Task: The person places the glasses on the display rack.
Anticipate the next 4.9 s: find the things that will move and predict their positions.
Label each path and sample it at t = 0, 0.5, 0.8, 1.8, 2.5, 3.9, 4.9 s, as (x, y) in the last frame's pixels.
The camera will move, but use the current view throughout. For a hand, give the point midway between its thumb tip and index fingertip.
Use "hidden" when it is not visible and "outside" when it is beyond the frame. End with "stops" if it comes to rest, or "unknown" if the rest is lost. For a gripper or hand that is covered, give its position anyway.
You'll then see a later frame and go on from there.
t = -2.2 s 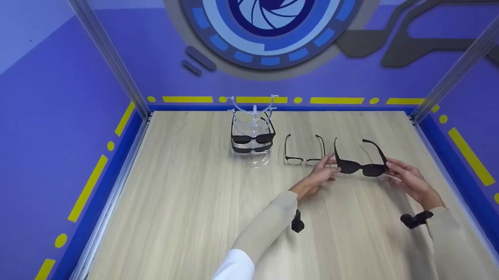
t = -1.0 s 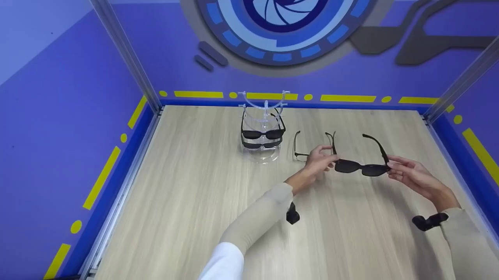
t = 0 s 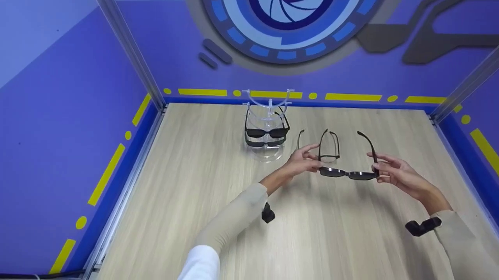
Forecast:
large black sunglasses: (348, 173) (336, 178) (332, 177) (310, 188) (295, 186) (281, 167) (274, 145)
left hand: (323, 158) (314, 160) (311, 160) (287, 175) (271, 173) (254, 155) (250, 135)
right hand: (372, 163) (361, 168) (357, 169) (337, 174) (325, 173) (313, 156) (306, 140)

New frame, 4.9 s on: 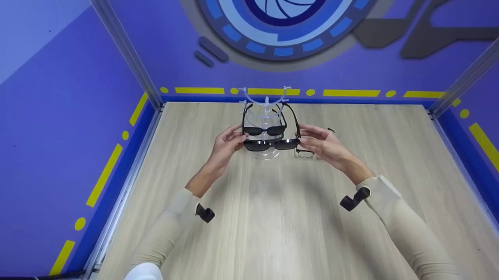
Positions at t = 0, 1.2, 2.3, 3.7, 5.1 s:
large black sunglasses: (271, 143) (268, 126) (266, 119) stops
left hand: (247, 133) (247, 116) (244, 111) (240, 112) (253, 152)
right hand: (303, 137) (299, 120) (295, 117) (298, 118) (323, 155)

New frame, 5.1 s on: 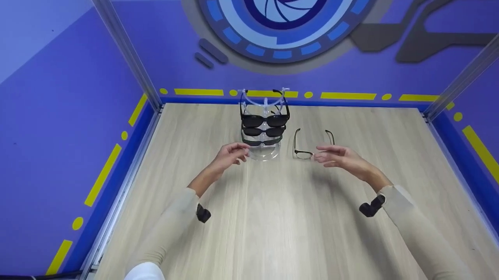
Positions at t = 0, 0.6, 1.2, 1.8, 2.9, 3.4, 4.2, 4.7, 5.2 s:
thin-framed clear-lens eyeglasses: (313, 155) (313, 155) (313, 155) (313, 155) (313, 158) (316, 163) (319, 168) (320, 168) (324, 169)
left hand: (252, 152) (266, 165) (280, 168) (292, 160) (297, 155) (301, 158) (303, 161) (303, 162) (307, 163)
right hand: (321, 155) (343, 166) (351, 171) (348, 164) (334, 158) (335, 163) (339, 164) (341, 164) (345, 164)

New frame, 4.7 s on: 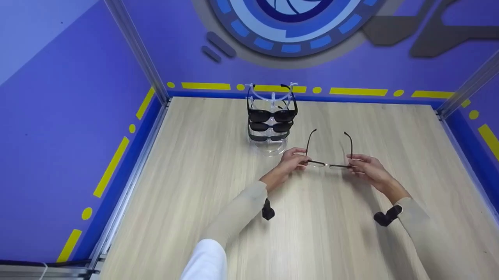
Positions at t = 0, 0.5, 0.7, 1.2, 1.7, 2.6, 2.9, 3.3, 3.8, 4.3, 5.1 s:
thin-framed clear-lens eyeglasses: (327, 165) (331, 166) (332, 165) (333, 165) (334, 166) (333, 167) (331, 166) (331, 162) (330, 160) (328, 157) (306, 150)
left hand: (310, 158) (314, 160) (315, 159) (316, 158) (314, 160) (312, 159) (310, 158) (310, 154) (307, 152) (304, 147) (282, 142)
right hand: (349, 162) (353, 162) (354, 160) (355, 159) (358, 161) (358, 161) (357, 161) (358, 158) (358, 155) (356, 152) (335, 144)

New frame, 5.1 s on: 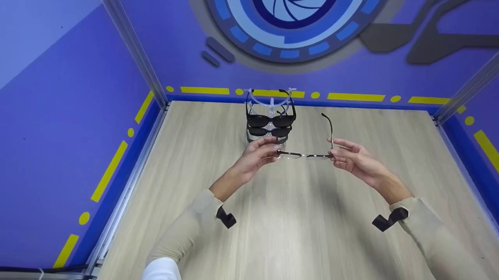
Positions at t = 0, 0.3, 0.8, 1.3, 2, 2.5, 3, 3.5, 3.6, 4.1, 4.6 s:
thin-framed clear-lens eyeglasses: (304, 156) (296, 155) (291, 153) (290, 149) (283, 141) (280, 132) (276, 123) (274, 114) (273, 113) stops
left hand: (281, 147) (272, 146) (267, 147) (265, 142) (259, 136) (256, 128) (253, 120) (252, 110) (252, 108) stops
right hand: (333, 150) (324, 148) (319, 145) (318, 140) (311, 131) (308, 122) (305, 114) (302, 106) (302, 104) stops

